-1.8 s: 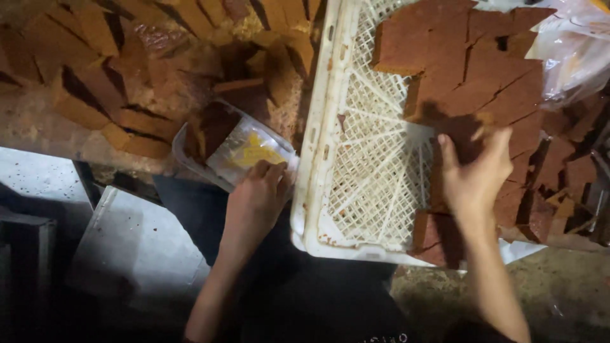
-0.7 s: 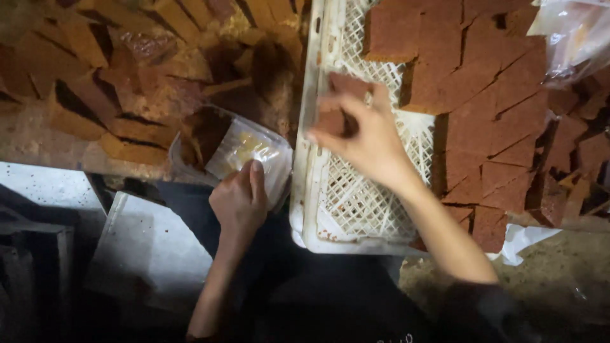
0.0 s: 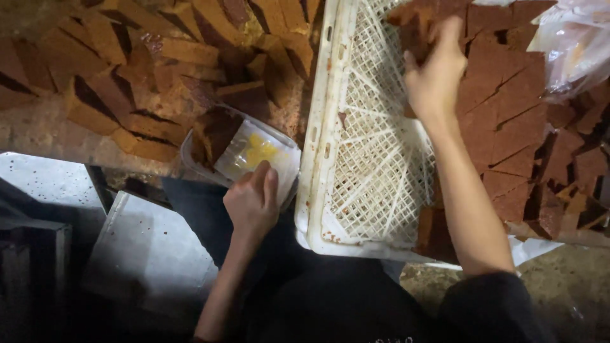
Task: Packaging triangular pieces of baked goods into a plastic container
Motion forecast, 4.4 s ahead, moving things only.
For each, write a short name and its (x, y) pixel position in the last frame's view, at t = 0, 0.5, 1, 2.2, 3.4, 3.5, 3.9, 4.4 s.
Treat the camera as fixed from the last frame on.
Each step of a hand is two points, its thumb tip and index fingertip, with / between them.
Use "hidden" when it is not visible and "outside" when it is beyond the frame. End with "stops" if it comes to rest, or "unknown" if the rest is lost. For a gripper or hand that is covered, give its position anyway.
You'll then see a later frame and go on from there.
brown triangular cake piece: (416, 36) (348, 135) (346, 134) (298, 170) hidden hidden hidden hidden
brown triangular cake piece: hidden (376, 130) (376, 130) (376, 130) (376, 130) (376, 130) (373, 126) (356, 155)
left hand: (271, 174)/(267, 186) (277, 173)/(281, 170) (266, 183)/(284, 158) (278, 168)/(281, 161) (293, 175)/(288, 183) (295, 171)/(276, 188) (289, 171)/(283, 174) (270, 184)/(271, 175)
right hand: (415, 58)/(428, 42) (344, 177)/(351, 169) (334, 156)/(354, 135) (306, 197)/(306, 159) (397, 126)/(415, 81) (349, 154)/(356, 121) (374, 141)/(396, 120) (358, 179)/(377, 159)

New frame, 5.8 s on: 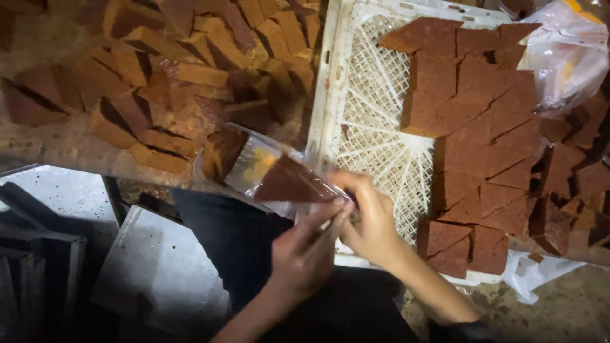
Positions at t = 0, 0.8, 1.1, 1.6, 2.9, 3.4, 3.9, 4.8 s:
brown triangular cake piece: (443, 235) (442, 237) (454, 240) (428, 228) (340, 183) (340, 183) (325, 143) hidden
brown triangular cake piece: (452, 260) hidden hidden hidden (369, 144) (318, 210) (311, 190) hidden
left hand: (330, 236)/(328, 213) (294, 185)/(290, 178) (290, 176)/(266, 192) (280, 187)/(283, 180) (271, 182)/(282, 167) (271, 184)/(281, 170) (265, 187)/(270, 175) (285, 191)/(293, 167)
right hand: (343, 202)/(336, 172) (398, 268)/(406, 230) (412, 260)/(449, 260) (422, 250)/(424, 250) (376, 166)/(383, 136) (339, 214)/(340, 190) (318, 192)/(325, 164) (438, 220)/(485, 223)

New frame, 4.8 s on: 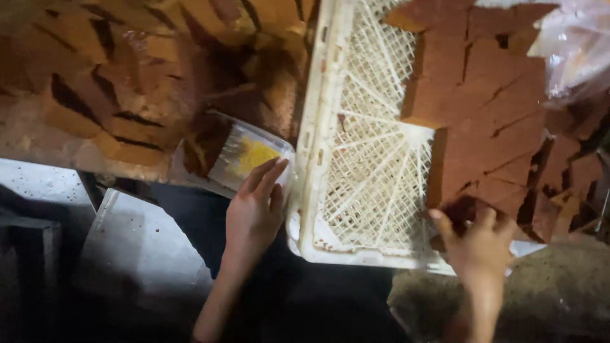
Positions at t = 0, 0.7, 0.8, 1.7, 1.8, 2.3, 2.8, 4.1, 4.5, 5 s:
brown triangular cake piece: (462, 208) (410, 147) (410, 147) (365, 69) (327, 43) hidden hidden hidden hidden hidden
brown triangular cake piece: hidden hidden hidden hidden hidden hidden (377, 160) (377, 160) (377, 160) (361, 161)
brown triangular cake piece: hidden hidden hidden hidden hidden (458, 146) (434, 149) (320, 166) hidden hidden
clear bag with yellow logo: (253, 155) (253, 155) (253, 155) (253, 155) (253, 155) (253, 155) (253, 155) (332, 185) hidden hidden
left hand: (276, 187)/(284, 161) (276, 185)/(288, 160) (276, 185)/(289, 159) (269, 189)/(280, 168) (267, 189)/(278, 167) (265, 187)/(278, 164) (265, 189)/(276, 165) (327, 233)/(334, 231) (290, 177)/(279, 165) (283, 190)/(278, 171)
right hand: (436, 213)/(482, 215) (429, 181)/(449, 169) (408, 177)/(445, 165) (343, 104)/(374, 44) (350, 75)/(381, 7) (433, 162)/(464, 152) (437, 161)/(437, 148) (362, 190)/(358, 181) (413, 149)/(464, 100) (343, 183)/(374, 158)

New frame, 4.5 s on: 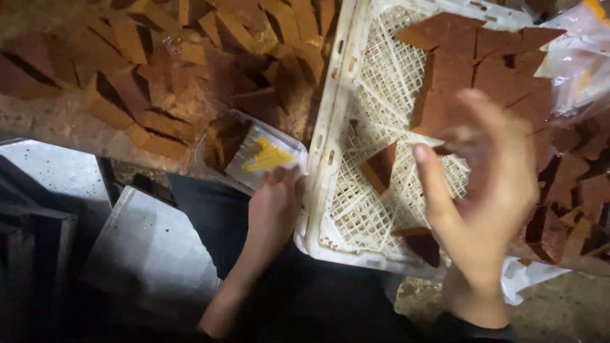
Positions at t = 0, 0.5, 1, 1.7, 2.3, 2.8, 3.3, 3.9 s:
dark glossy triangular cake piece: (421, 243) (421, 243) (421, 243) (421, 243) (421, 243) (421, 243) (421, 243) (377, 172)
brown triangular cake piece: (379, 167) (371, 163) (378, 166) (440, 211) (413, 152) (312, 173) (358, 205) hidden
clear bag with yellow logo: (267, 157) (271, 156) (275, 158) (273, 153) (275, 152) (268, 152) (374, 212) hidden
left hand: (302, 176)/(293, 164) (295, 188)/(291, 170) (303, 187)/(290, 193) (297, 185)/(280, 197) (282, 176)/(288, 166) (303, 175)/(306, 146) (302, 221)/(293, 187) (272, 169)/(267, 185)
right hand: (420, 143)/(467, 98) (352, 183)/(383, 162) (362, 181)/(396, 148) (437, 218)/(463, 218) (401, 157)/(431, 151) (314, 202)/(314, 178) (386, 205)/(367, 189) (389, 152)/(409, 149)

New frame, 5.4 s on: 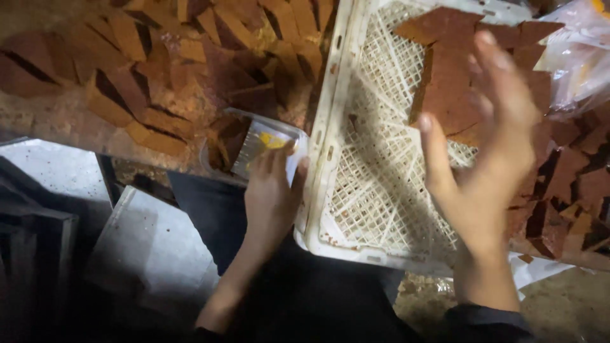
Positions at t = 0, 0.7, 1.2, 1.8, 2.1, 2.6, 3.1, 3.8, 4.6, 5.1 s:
brown triangular cake piece: hidden (404, 139) (414, 138) (317, 168) (324, 173) hidden hidden hidden hidden hidden
brown triangular cake piece: hidden (383, 147) (379, 143) (379, 143) (379, 143) (379, 143) (379, 141) (332, 153) (299, 166) (333, 135)
clear bag with yellow logo: (272, 145) (273, 144) (274, 142) (260, 144) (281, 141) (434, 79) hidden hidden hidden hidden
clear bag with yellow logo: hidden hidden hidden hidden hidden (265, 149) (275, 146) (273, 139) (271, 141) (341, 161)
left hand: (301, 164)/(296, 156) (277, 166)/(277, 164) (280, 174)/(296, 149) (292, 173)/(298, 138) (301, 170)/(315, 143) (301, 173)/(304, 170) (280, 160)/(277, 160) (295, 159)/(296, 148) (286, 171)/(290, 138) (351, 209)/(367, 193)
right hand: (423, 110)/(478, 64) (377, 174)/(400, 141) (406, 152)/(437, 136) (328, 207)/(330, 179) (339, 206)/(330, 182) (430, 165)/(428, 133) (363, 146)/(390, 138) (348, 176)/(359, 148) (315, 193)/(312, 181) (358, 169)/(362, 145)

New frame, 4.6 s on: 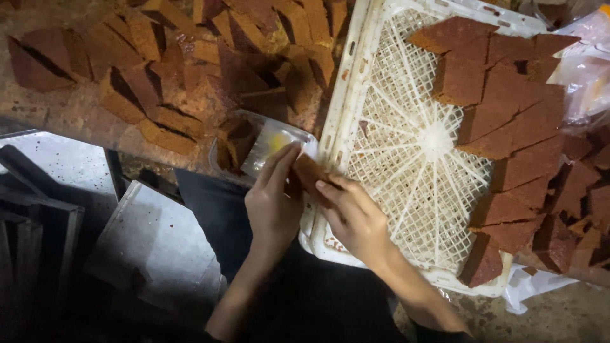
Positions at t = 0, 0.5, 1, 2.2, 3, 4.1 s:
brown triangular cake piece: (309, 173) (344, 145) hidden hidden hidden hidden
brown triangular cake piece: hidden hidden hidden (442, 172) (422, 169) (378, 186)
brown triangular cake piece: hidden hidden hidden (516, 186) (463, 139) (463, 139)
clear bag with yellow logo: (281, 148) (353, 172) hidden hidden hidden hidden
left hand: (295, 178)/(300, 146) (360, 220)/(377, 204) (397, 258)/(407, 233) (398, 271)/(408, 235) (263, 162)/(259, 177) (282, 186)/(290, 177)
right hand: (324, 201)/(321, 189) (368, 180)/(373, 156) (506, 4)/outside (479, 175)/(525, 152) (407, 171)/(425, 161) (381, 199)/(390, 183)

